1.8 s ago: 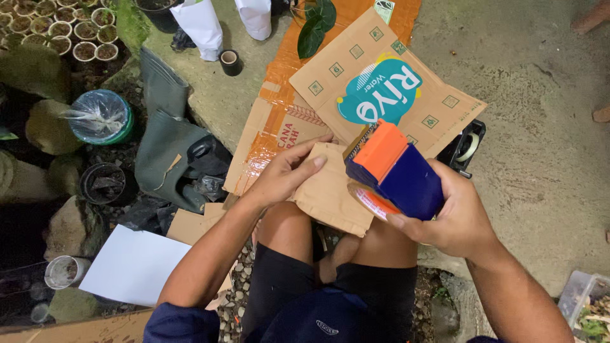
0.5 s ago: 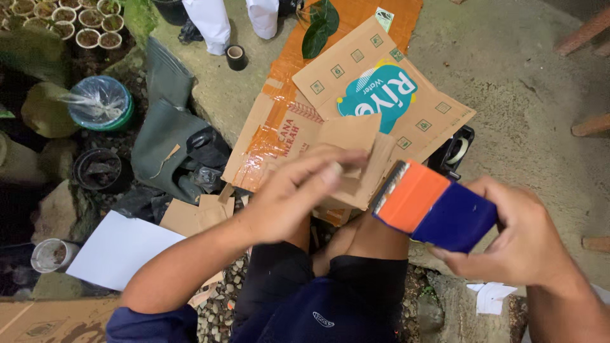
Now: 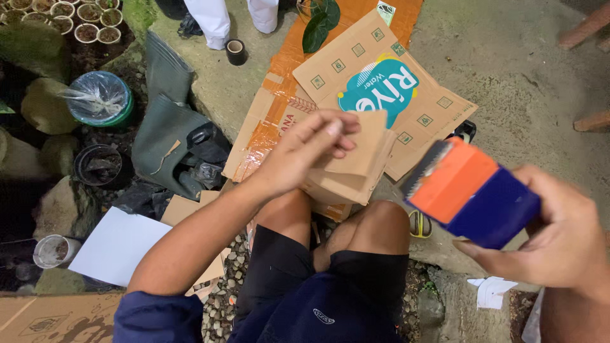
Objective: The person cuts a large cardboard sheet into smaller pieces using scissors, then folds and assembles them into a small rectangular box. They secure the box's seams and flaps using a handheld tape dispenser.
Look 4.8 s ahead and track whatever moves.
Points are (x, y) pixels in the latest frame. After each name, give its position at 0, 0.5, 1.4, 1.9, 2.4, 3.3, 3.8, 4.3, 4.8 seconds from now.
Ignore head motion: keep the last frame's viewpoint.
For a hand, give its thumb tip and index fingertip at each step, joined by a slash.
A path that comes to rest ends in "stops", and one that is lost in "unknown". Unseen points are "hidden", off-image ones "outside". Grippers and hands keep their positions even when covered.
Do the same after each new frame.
small cardboard box: (353, 157) (345, 170) (346, 179) (327, 183) (337, 190) (354, 203) (362, 217) (368, 218) (368, 218)
orange and blue handheld tape dispenser: (472, 195) (414, 162) (393, 132) (392, 152) (403, 157) (386, 159) (432, 191) (422, 295) (401, 322)
left hand: (338, 132)/(357, 124) (351, 175)/(370, 128) (352, 166)/(349, 137) (353, 156)/(367, 136) (346, 159)/(345, 143) (340, 171)/(330, 134) (329, 188)/(336, 161) (359, 264)/(379, 265) (342, 290)/(348, 286)
right hand: (461, 242)/(484, 197) (410, 199)/(416, 153) (391, 167)/(400, 139) (389, 193)/(398, 151) (398, 196)/(408, 155) (393, 200)/(392, 161) (432, 246)/(444, 201) (427, 332)/(452, 299) outside/(434, 338)

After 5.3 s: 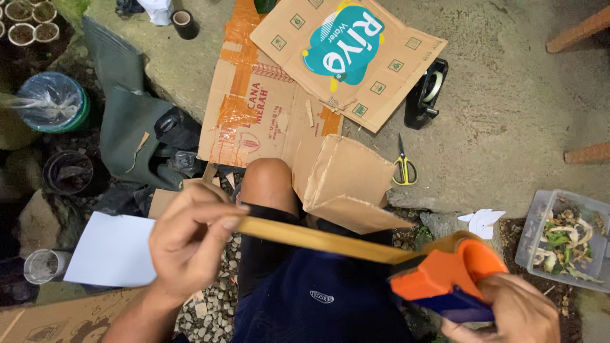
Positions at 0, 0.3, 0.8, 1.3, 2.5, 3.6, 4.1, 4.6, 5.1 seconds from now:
small cardboard box: (349, 183) (349, 183) (349, 183) (349, 183) (351, 167) (335, 151) (336, 144) (321, 151) (334, 167)
orange and blue handheld tape dispenser: (448, 278) (447, 274) (443, 238) (440, 210) (422, 198) (394, 190) (397, 186) (407, 154) (404, 168)
left hand: (240, 216)/(244, 210) (246, 203)/(248, 197) (270, 154)/(269, 152) (278, 128)/(280, 136) (300, 155)/(286, 126) (383, 219)/(382, 116) (369, 168)/(382, 112) (363, 184)/(371, 106) (306, 149)/(278, 105)
right hand: (443, 309)/(479, 285) (449, 303)/(479, 279) (444, 266)/(469, 240) (452, 243)/(466, 206) (426, 222)/(437, 199) (402, 213)/(413, 183) (408, 214)/(408, 177) (409, 171)/(415, 156) (413, 182)/(395, 181)

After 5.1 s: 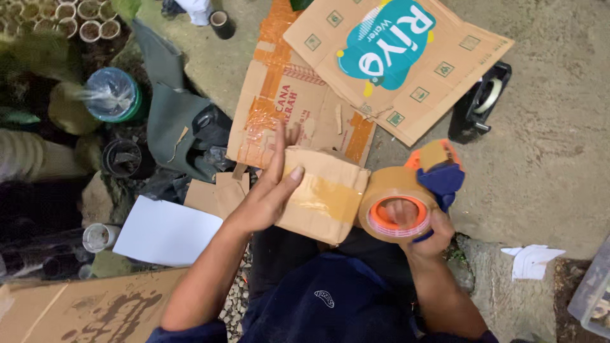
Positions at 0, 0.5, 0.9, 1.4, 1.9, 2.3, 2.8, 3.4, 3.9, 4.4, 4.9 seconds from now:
small cardboard box: (322, 195) (318, 139) (317, 136) (308, 112) (309, 117) (282, 114) (324, 116) (296, 95) stops
orange and blue handheld tape dispenser: (415, 193) (420, 134) (420, 133) (420, 133) (453, 130) (491, 147) (478, 140) (374, 218) (378, 215) (404, 191) (425, 168)
left hand: (300, 169)/(279, 120) (276, 99)/(296, 73) (259, 97)/(283, 69) (236, 110)/(259, 80) (240, 120)/(266, 97) (286, 182)/(250, 91) (326, 176)/(285, 105) (290, 210)/(321, 192) (324, 212)/(334, 207) (276, 145)/(281, 147) (268, 113)/(275, 117)
right hand: (422, 211)/(403, 206) (446, 145)/(416, 147) (446, 142)/(414, 145) (450, 143)/(426, 148) (482, 142)/(453, 129) (516, 171)/(485, 142) (516, 165)/(476, 159) (380, 259)/(398, 212) (381, 256)/(399, 209) (406, 225)/(426, 175) (426, 206)/(447, 155)

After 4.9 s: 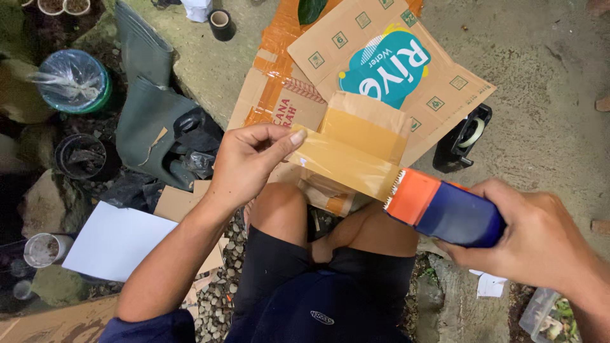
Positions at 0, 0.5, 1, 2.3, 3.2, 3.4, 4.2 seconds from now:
small cardboard box: (360, 143) (360, 143) (356, 145) (389, 158) (358, 147) stops
orange and blue handheld tape dispenser: (444, 208) (432, 195) (431, 196) (434, 210) (410, 206) (438, 209) (414, 245)
left hand: (295, 138)/(299, 140) (307, 136)/(310, 143) (290, 147)/(287, 130) (415, 156)/(422, 105) (394, 200)/(405, 102) (404, 228)/(392, 118) (367, 237)/(365, 229)
right hand: (444, 245)/(466, 198) (437, 232)/(450, 195) (433, 232)/(448, 201) (448, 246)/(463, 211) (415, 232)/(428, 216) (433, 238)/(448, 215) (413, 273)/(440, 235)

